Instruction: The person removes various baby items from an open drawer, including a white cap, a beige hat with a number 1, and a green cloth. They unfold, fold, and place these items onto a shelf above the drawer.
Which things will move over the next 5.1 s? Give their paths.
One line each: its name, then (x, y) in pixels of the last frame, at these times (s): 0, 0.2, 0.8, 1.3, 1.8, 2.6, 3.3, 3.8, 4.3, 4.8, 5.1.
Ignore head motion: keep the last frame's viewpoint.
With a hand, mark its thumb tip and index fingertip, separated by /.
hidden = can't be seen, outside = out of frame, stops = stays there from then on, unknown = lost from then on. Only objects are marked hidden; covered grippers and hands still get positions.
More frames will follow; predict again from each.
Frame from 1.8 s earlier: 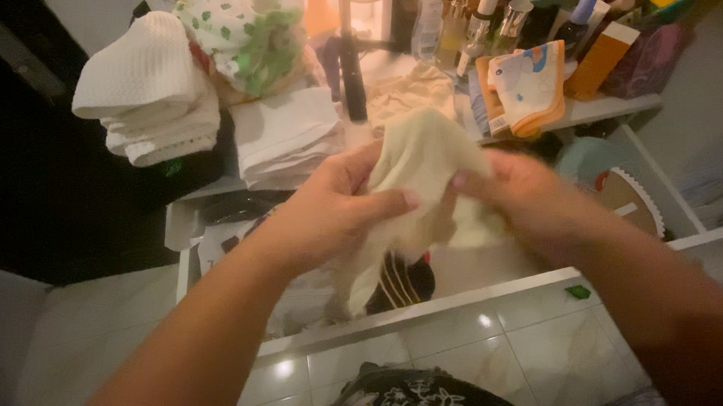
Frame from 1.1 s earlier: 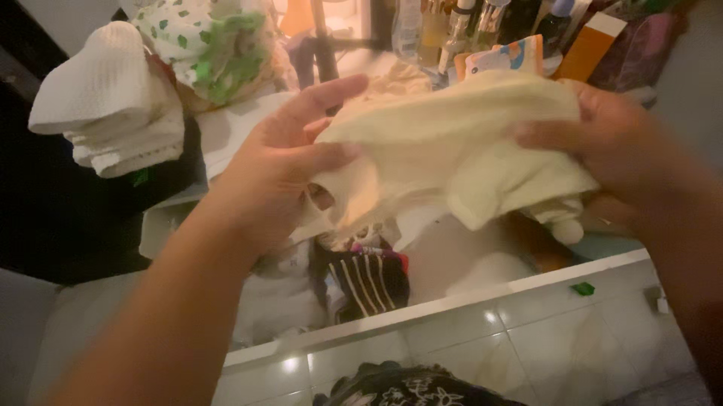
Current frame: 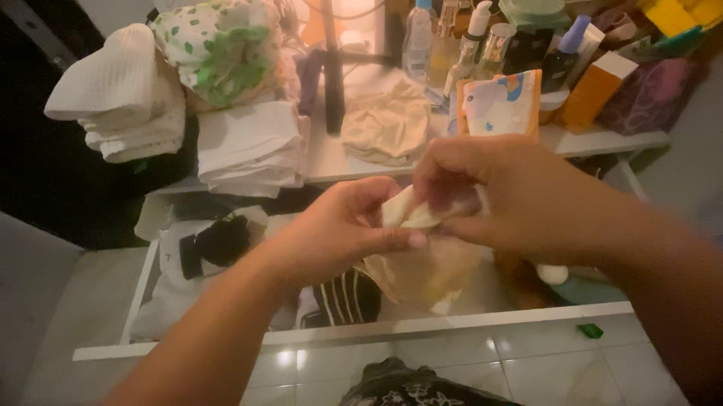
pale yellow baby garment: (429, 237) (434, 233) (479, 212) (421, 246) (462, 218) (435, 253) (403, 227) (395, 210) (385, 193) (414, 157) (418, 206)
left hand: (419, 245)/(412, 216) (415, 225)/(391, 215) (356, 161)/(386, 161) (393, 198)/(397, 149) (362, 209)/(310, 123) (332, 206)/(332, 173) (313, 227)/(313, 182) (286, 197)/(287, 176) (272, 176)/(270, 158) (277, 123)/(284, 138) (359, 149)/(367, 165)
right hand: (440, 233)/(429, 196) (465, 217)/(423, 168) (559, 114)/(509, 123) (488, 252)/(432, 238) (602, 123)/(487, 153) (507, 264)/(474, 201) (497, 205)/(504, 199) (515, 159)/(513, 129) (503, 174)/(510, 138) (557, 102)/(547, 97) (473, 144)/(467, 149)

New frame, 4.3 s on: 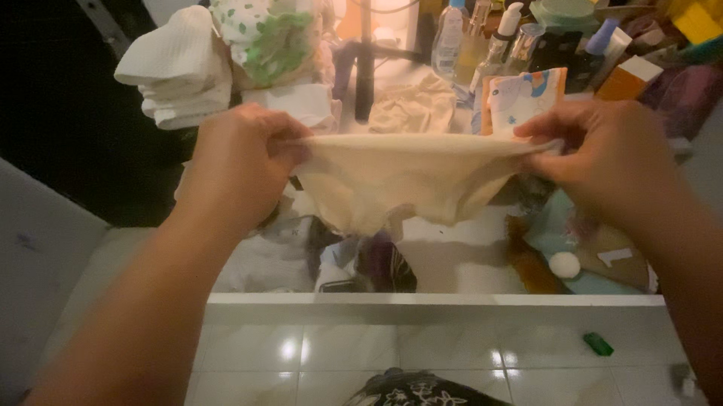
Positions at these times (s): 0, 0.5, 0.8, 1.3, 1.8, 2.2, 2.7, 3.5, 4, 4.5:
pale yellow baby garment: (407, 175) (438, 140) (438, 188) (442, 209) (450, 212) (440, 227) (446, 216) (445, 212) (448, 208) (440, 204)
left hand: (305, 149)/(304, 133) (315, 99)/(318, 116) (388, 128)/(393, 147) (440, 194)/(435, 167) (413, 188)/(427, 188) (396, 154)/(420, 172) (418, 234)/(394, 129) (410, 222)/(408, 199) (401, 226)/(403, 196) (409, 182)/(421, 179)
right hand: (520, 165)/(528, 133) (576, 95)/(565, 93) (494, 132)/(487, 138) (452, 187)/(454, 161) (487, 170)/(495, 145) (485, 175)/(451, 168) (466, 226)/(448, 174) (469, 206)/(474, 190) (475, 196)/(470, 187) (491, 171)/(472, 172)

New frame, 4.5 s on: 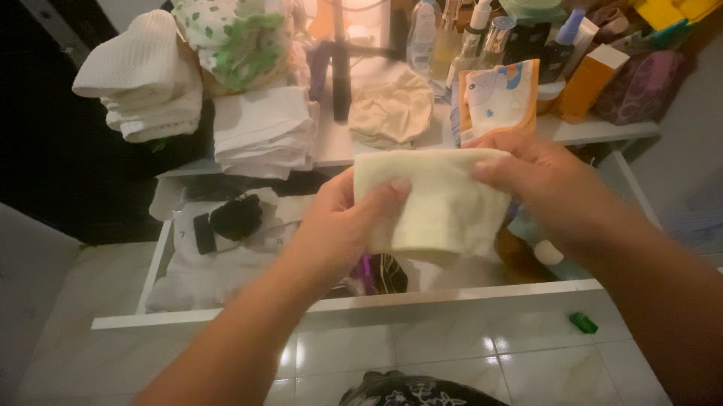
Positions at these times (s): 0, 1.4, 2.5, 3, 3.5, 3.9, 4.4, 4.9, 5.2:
pale yellow baby garment: (432, 203) (423, 214) (388, 217) (404, 248) (402, 248) (400, 242) (407, 245) (419, 236) (412, 233)
left hand: (400, 183)/(411, 179) (414, 231)/(411, 215) (370, 196)/(390, 202) (390, 217)/(399, 221) (399, 246)/(394, 241) (394, 238)/(387, 228) (401, 238)/(388, 222) (415, 257)/(389, 230) (409, 262)/(355, 209)
right hand: (482, 167)/(462, 168) (456, 208)/(441, 201) (439, 268)/(425, 238) (424, 229)/(404, 238) (427, 218)/(411, 226) (426, 210)/(409, 221) (430, 228)/(406, 236) (442, 215)/(422, 226) (439, 217)/(414, 224)

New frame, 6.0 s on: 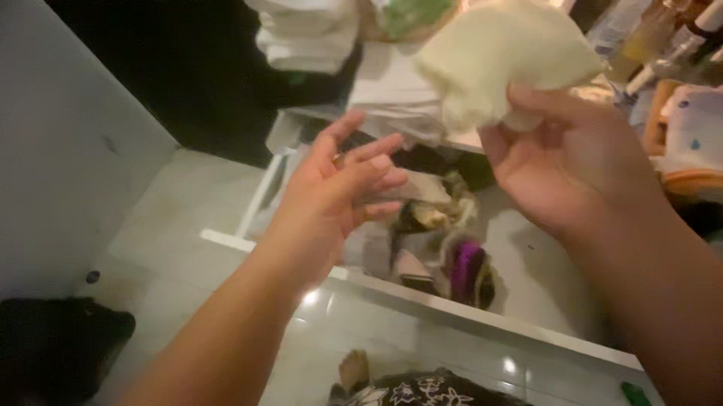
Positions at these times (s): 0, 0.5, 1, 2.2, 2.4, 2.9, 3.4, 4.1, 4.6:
pale yellow baby garment: (508, 59) (415, 49) (405, 56) (398, 65) stops
black sock with thin stripes: (485, 284) (485, 284) (485, 284) (485, 284) (485, 284) (485, 284) (485, 284) (475, 274) (467, 274)
left hand: (379, 159)/(360, 110) (370, 85)/(374, 60) (368, 103)/(371, 62) (393, 213)/(390, 143) (396, 216)/(391, 142) (403, 222)/(397, 146) (414, 226)/(410, 153) (419, 231)/(418, 170) (410, 224)/(422, 188)
right hand: (527, 85)/(523, 56) (416, 77)/(415, 71) (387, 124)/(409, 47) (540, 245)/(551, 245) (531, 245)/(544, 248) (544, 250)/(554, 259) (544, 274)/(535, 280) (473, 282)/(465, 240) (470, 242)/(458, 231)

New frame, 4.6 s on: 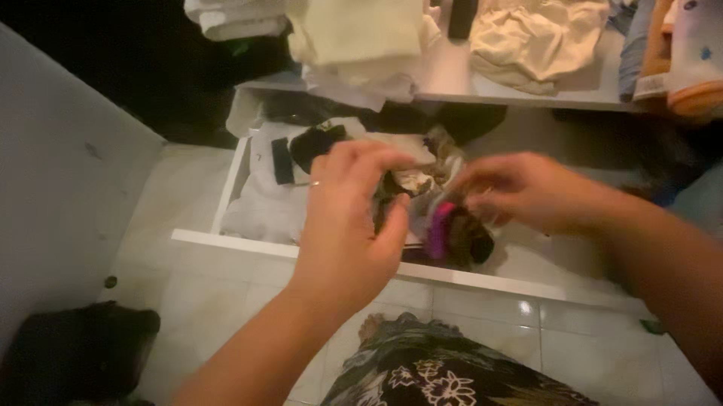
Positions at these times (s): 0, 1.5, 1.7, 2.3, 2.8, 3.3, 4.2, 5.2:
olive green baby bloomers: (470, 118) (510, 147) (543, 158) (591, 185) (553, 205) (507, 210) (496, 192) (448, 102)
white printed disposable diaper: hidden hidden hidden hidden (639, 158) (555, 177) (609, 124) (575, 134)
black sock with thin stripes: (470, 239) (526, 257) stops
left hand: (398, 202)/(404, 160) (471, 223)/(489, 181) (476, 242)/(498, 197) (493, 146)/(469, 159) (501, 159)/(506, 194) (479, 167)/(487, 164) (479, 151)/(483, 139) (464, 108)/(490, 112)
right hand: (470, 205)/(456, 195) (528, 147)/(507, 135) (564, 176)/(540, 160) (627, 198)/(582, 174) (593, 253)/(521, 201) (550, 206)/(558, 189) (655, 173)/(648, 135) (622, 182)/(579, 103)

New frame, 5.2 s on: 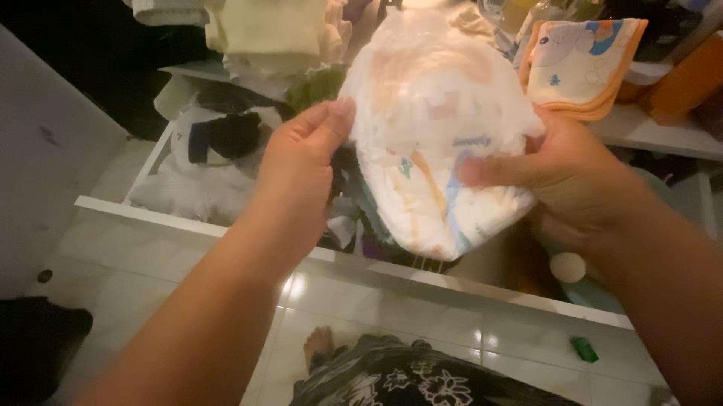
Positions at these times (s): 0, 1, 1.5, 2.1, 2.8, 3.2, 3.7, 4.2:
olive green baby bloomers: (328, 96) (405, 237) (411, 257) (373, 232) (356, 229) (355, 222) (341, 185) (356, 148)
white printed disposable diaper: (438, 135) (383, 115) (423, 134) (428, 118) (423, 139) (427, 139) (440, 126) (506, 163)
left hand: (343, 103)/(372, 111) (351, 130)/(376, 129) (361, 114)/(394, 118) (369, 118)/(383, 149) (356, 116)/(383, 146) (353, 117)/(380, 147) (348, 109)/(378, 137) (356, 137)/(380, 104)
right hand: (463, 172)/(448, 113) (520, 114)/(514, 94) (478, 116)/(469, 110) (509, 73)/(500, 74) (433, 152)/(447, 148) (433, 165)/(475, 143) (440, 141)/(471, 111) (500, 186)/(535, 158)

